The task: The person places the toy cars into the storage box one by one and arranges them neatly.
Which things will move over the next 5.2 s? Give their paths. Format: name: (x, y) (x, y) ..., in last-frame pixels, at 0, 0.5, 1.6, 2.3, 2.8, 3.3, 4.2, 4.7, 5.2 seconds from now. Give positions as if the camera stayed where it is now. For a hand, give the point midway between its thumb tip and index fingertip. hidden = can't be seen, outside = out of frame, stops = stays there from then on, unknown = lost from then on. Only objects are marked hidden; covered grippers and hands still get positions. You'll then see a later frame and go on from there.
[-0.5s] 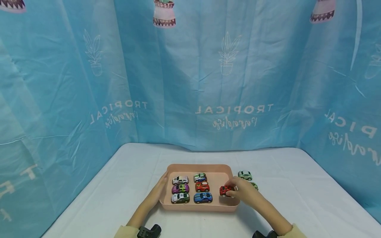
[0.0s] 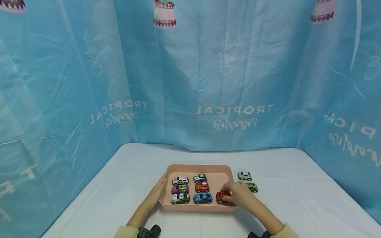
green camouflage toy car: (249, 187) (249, 187) (249, 187) (249, 187) (249, 187) (248, 182) (224, 180) (221, 187) (220, 188)
right hand: (223, 197) (224, 198) (241, 180) (250, 185) (251, 186) (249, 182) (225, 179) (222, 185) (222, 184)

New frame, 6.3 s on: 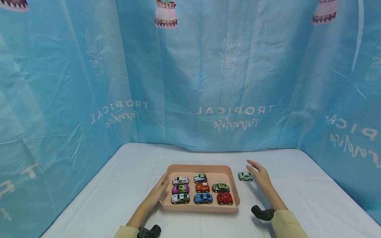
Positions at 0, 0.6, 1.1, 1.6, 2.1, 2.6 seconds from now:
pale green toy car: (245, 177) (246, 176) (242, 170) (227, 170) (221, 175) (220, 178)
right hand: (248, 163) (243, 173) (239, 167) (224, 168) (218, 174) (217, 176)

